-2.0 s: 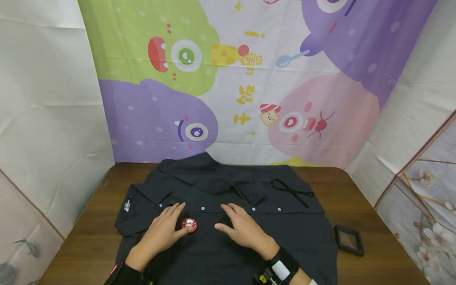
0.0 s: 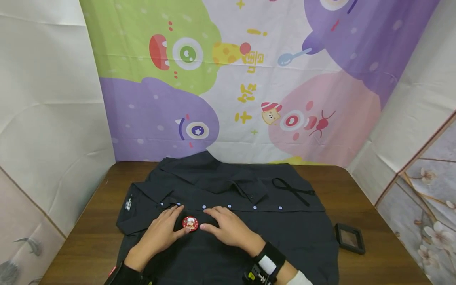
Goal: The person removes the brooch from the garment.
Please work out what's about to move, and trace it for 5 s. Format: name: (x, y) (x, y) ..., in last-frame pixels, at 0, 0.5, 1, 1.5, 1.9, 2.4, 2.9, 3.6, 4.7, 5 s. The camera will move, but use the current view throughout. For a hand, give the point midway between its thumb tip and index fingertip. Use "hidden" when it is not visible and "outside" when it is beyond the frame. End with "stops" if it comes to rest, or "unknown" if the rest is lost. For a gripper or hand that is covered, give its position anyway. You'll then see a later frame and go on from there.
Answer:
left hand: (187, 215) (188, 216) (187, 217) (187, 217) (186, 219) (187, 221) (186, 221) (187, 221) (186, 224) (185, 225)
right hand: (202, 214) (200, 215) (198, 215) (196, 216) (195, 216) (193, 219) (192, 221) (191, 223) stops

